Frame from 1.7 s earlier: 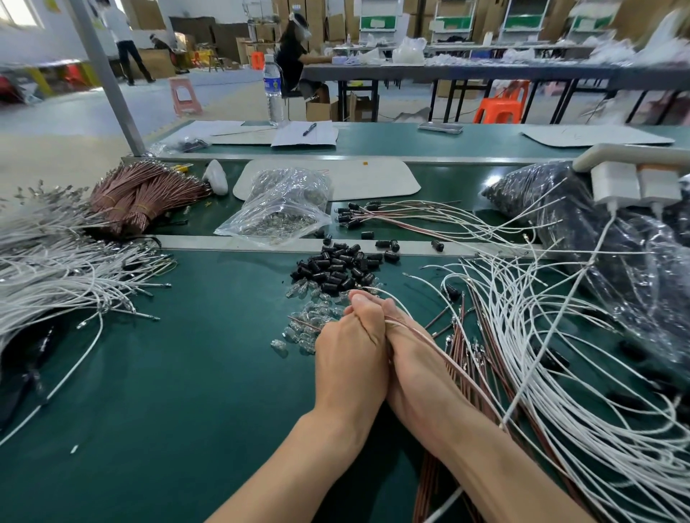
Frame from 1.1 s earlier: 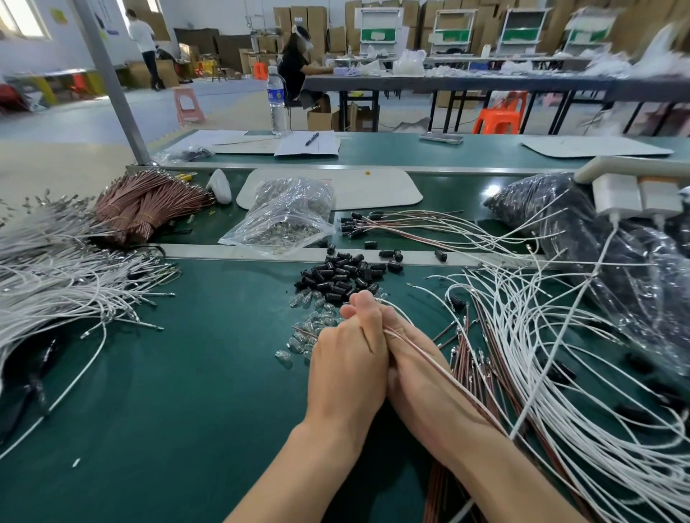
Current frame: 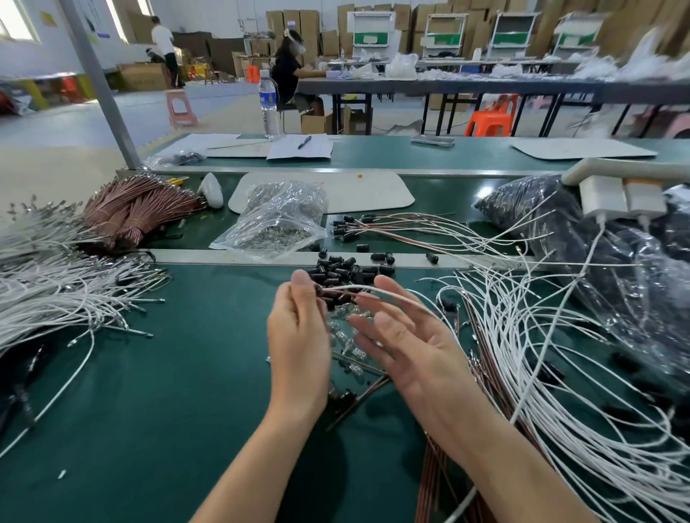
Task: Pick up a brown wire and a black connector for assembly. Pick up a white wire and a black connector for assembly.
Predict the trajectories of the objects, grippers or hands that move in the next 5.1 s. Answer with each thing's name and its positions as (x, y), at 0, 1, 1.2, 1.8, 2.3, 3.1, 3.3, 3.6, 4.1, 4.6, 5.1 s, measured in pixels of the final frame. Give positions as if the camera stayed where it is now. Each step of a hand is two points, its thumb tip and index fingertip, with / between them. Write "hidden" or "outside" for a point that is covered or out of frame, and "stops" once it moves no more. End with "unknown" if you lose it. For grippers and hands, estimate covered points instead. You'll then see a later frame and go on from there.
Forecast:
black connector with white and brown wires: (394, 295) (418, 230) hidden hidden hidden hidden hidden hidden hidden hidden hidden
brown wire: hidden (393, 373) (393, 373) (427, 372) (385, 281) (258, 247) (262, 265) (266, 288) (297, 288) (300, 290) (308, 295)
black connector: hidden hidden hidden hidden hidden hidden hidden (365, 291) (411, 292) (405, 289) (396, 294)
left hand: (301, 268)/(322, 308) (346, 229)/(345, 231) (376, 322)/(365, 333) (367, 375)/(395, 335) (325, 252)/(356, 244) (211, 224)/(217, 222) (234, 283)/(239, 281) (239, 288)/(242, 287) (271, 287)/(273, 286) (278, 288)/(278, 287) (288, 291)/(289, 292)
right hand: (380, 314)/(371, 282) (439, 232)/(428, 243) (441, 258)/(426, 259) (457, 330)/(439, 314) (442, 328)/(438, 293) (385, 300)/(373, 288) (372, 284)/(363, 269) (363, 289)/(363, 279) (418, 297)/(394, 294) (412, 295)/(391, 289) (399, 303)/(386, 288)

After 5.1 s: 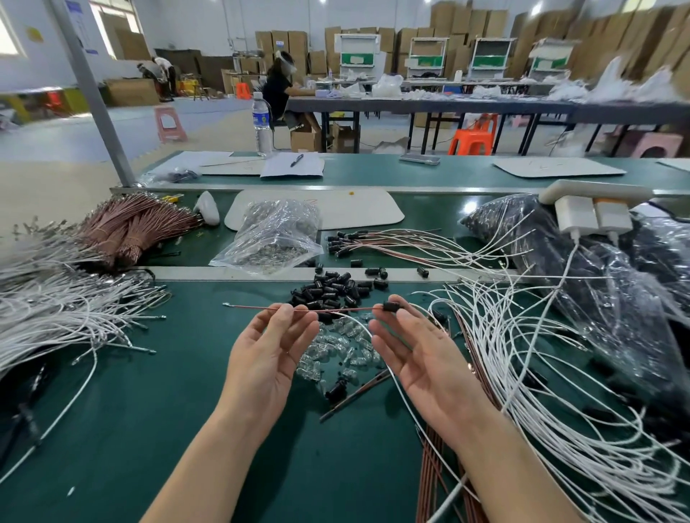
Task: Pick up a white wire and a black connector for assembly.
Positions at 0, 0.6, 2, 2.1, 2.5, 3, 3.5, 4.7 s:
brown wire: (309, 311) (294, 318) (364, 314) (373, 318) (489, 296) (491, 297) (482, 303) (431, 312)
black connector: (391, 307) (373, 315) (377, 312) (366, 319) (476, 293) (477, 293) (468, 299) (422, 315)
white wire: (409, 409) (409, 409) (409, 409) (410, 411) (414, 420) (414, 423) (406, 421) (246, 364)
left hand: (289, 306)/(290, 307) (311, 312)/(318, 312) (312, 312)/(321, 314) (326, 318)/(336, 321) (425, 411)/(439, 401) (410, 409)/(420, 411) (385, 410)/(403, 412) (344, 364)/(338, 362)
right hand: (394, 316)/(381, 302) (379, 327)/(369, 303) (384, 319)/(370, 306) (373, 323)/(359, 311) (477, 291)/(466, 287) (478, 291)/(468, 288) (469, 293)/(462, 290) (430, 308)/(414, 299)

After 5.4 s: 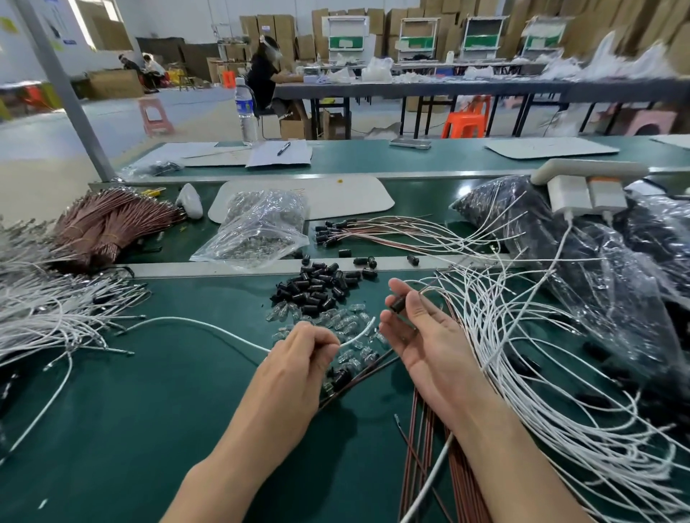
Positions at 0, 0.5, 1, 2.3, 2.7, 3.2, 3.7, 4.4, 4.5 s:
brown wire: (402, 301) (393, 304) (385, 307) (368, 319) (361, 322) (355, 327) (368, 318) stops
black connector: (399, 304) (388, 310) (382, 311) (363, 324) (356, 328) (347, 336) (367, 319) (356, 327) (385, 306)
white wire: (253, 344) (254, 344) (252, 346) (245, 360) (240, 372) (241, 377) (265, 355) (292, 368) (335, 335)
left hand: (336, 354)/(338, 360) (342, 351)/(342, 355) (342, 353)/(343, 356) (343, 348)/(340, 354) (341, 355)/(323, 365) (343, 353)/(335, 357) (335, 352)/(329, 342) (336, 358)/(332, 348) (327, 355)/(323, 348)
right hand: (406, 296)/(385, 284) (392, 299)/(371, 292) (387, 305)/(365, 296) (369, 319)/(347, 309) (360, 321)/(338, 313) (352, 332)/(331, 319) (371, 320)/(354, 306) (361, 323)/(344, 307) (391, 307)/(375, 288)

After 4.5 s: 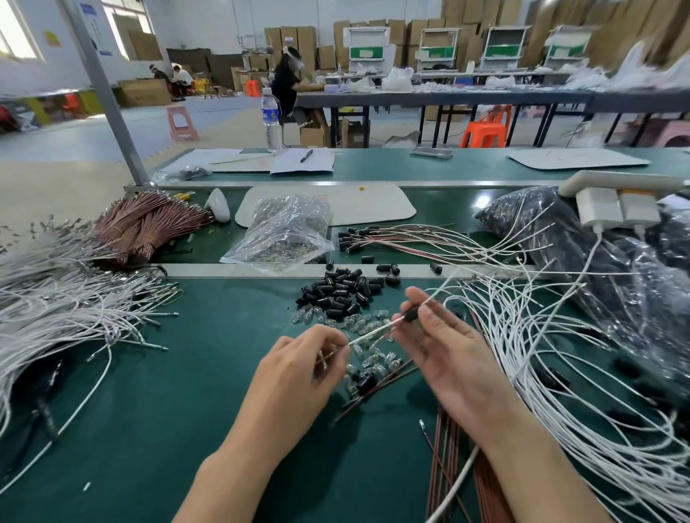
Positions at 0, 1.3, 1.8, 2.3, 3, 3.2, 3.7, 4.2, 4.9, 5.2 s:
brown wire: (397, 320) (433, 305) (438, 309) (443, 311) (440, 303) (437, 307) (433, 307) (431, 309) (432, 311) (456, 313)
black connector: (411, 314) (388, 327) (386, 334) (398, 326) (394, 329) (394, 328) (392, 329) (390, 333) (390, 330) (410, 321)
white wire: (361, 340) (471, 291) (469, 297) (473, 300) (465, 282) (453, 265) (444, 261) (440, 262) (440, 270) (444, 264)
left hand: (353, 359)/(349, 352) (360, 353)/(362, 352) (365, 350)/(371, 345) (360, 350)/(365, 344) (354, 341)/(360, 355) (356, 341)/(361, 358) (357, 345)/(361, 362) (361, 348)/(359, 366) (360, 344)/(364, 356) (298, 306)/(301, 300)
right hand: (416, 315)/(400, 295) (396, 326)/(379, 310) (370, 338)/(364, 321) (380, 334)/(379, 315) (375, 336)/(374, 317) (375, 336)/(375, 320) (374, 338)/(373, 321) (365, 348)/(367, 321) (364, 340)/(355, 341) (386, 329)/(376, 334)

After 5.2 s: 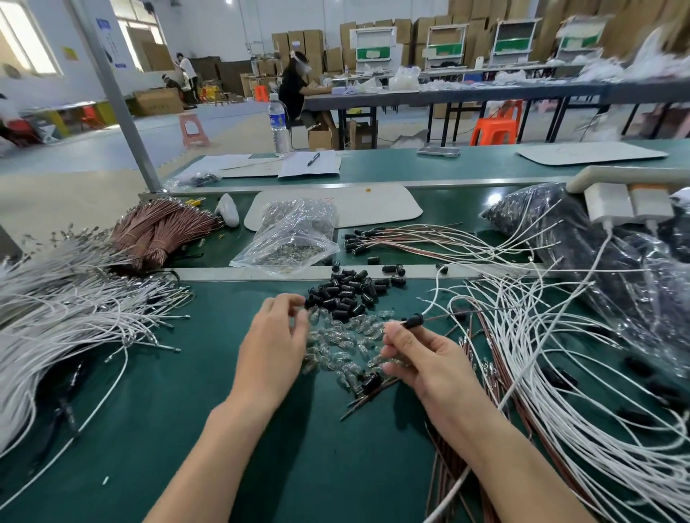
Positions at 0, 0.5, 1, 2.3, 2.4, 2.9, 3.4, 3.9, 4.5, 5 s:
brown wire: (458, 313) (480, 320) (469, 320) (463, 321) (463, 319) (457, 312) (452, 311) (446, 316) (447, 321) (446, 327)
black connector: (413, 321) (426, 320) (422, 320) (420, 325) (419, 324) (408, 323) (402, 322) (386, 331) (377, 337) (359, 338)
white wire: (445, 264) (474, 271) (466, 273) (465, 277) (465, 276) (460, 278) (459, 279) (456, 282) (462, 284) (464, 293)
clear plastic insert: hidden (346, 299) (384, 324) (388, 330) (384, 327) (383, 331) (381, 329) (372, 334) hidden hidden
left hand: (304, 307)/(307, 301) (342, 303)/(353, 294) (379, 335)/(382, 322) (383, 341)/(391, 321) (385, 341)/(386, 316) (382, 344)/(385, 332) (381, 341)/(381, 332) (377, 345)/(380, 328) (389, 341)/(386, 330) (377, 334)/(376, 331)
right hand: (389, 329)/(379, 335) (402, 322)/(391, 326) (397, 321)/(389, 326) (395, 327)/(386, 329) (394, 327)/(383, 329) (390, 324)/(375, 334) (409, 314)/(384, 319) (395, 319)/(370, 323) (394, 327)/(387, 321) (393, 329)/(385, 329)

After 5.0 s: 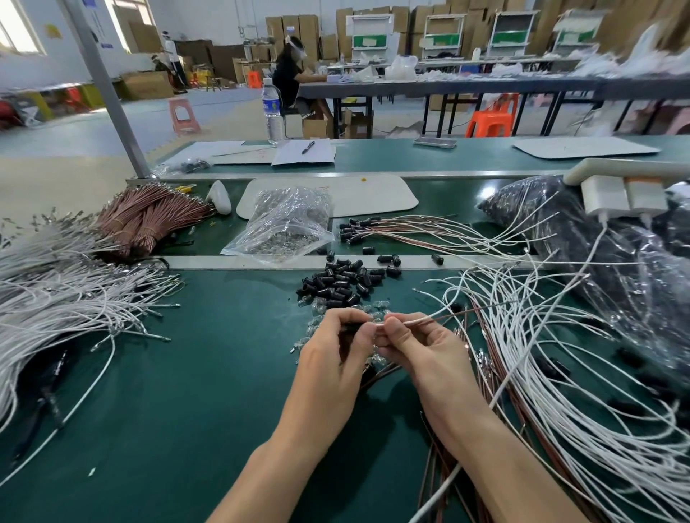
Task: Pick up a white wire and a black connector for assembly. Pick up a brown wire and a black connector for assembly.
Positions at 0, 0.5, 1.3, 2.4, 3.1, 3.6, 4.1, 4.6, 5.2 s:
brown wire: (442, 317) (431, 321) (375, 314) (420, 160) hidden hidden hidden hidden hidden
black connector: (354, 328) (341, 329) (284, 315) (346, 174) hidden hidden hidden hidden hidden
white wire: (461, 283) (454, 291) (437, 286) (467, 141) hidden hidden hidden hidden hidden
brown wire: hidden hidden hidden hidden (420, 346) (408, 312) (274, 289) (268, 296) (277, 288)
black connector: hidden hidden hidden hidden hidden hidden hidden (359, 299) (392, 309)
left hand: (372, 324)/(372, 321) (357, 321)/(353, 340) (303, 310)/(310, 315) (351, 177)/(348, 182) (396, 345)/(394, 328) (393, 295)/(385, 281) (261, 261)/(265, 280) (265, 294)/(270, 296) (286, 292)/(294, 293)
right hand: (389, 319)/(380, 319) (382, 325)/(370, 325) (392, 312)/(380, 308) (471, 147)/(469, 157) (450, 259)/(437, 249) (480, 263)/(480, 239) (389, 286)/(376, 271) (350, 297)/(357, 293) (394, 316)/(383, 303)

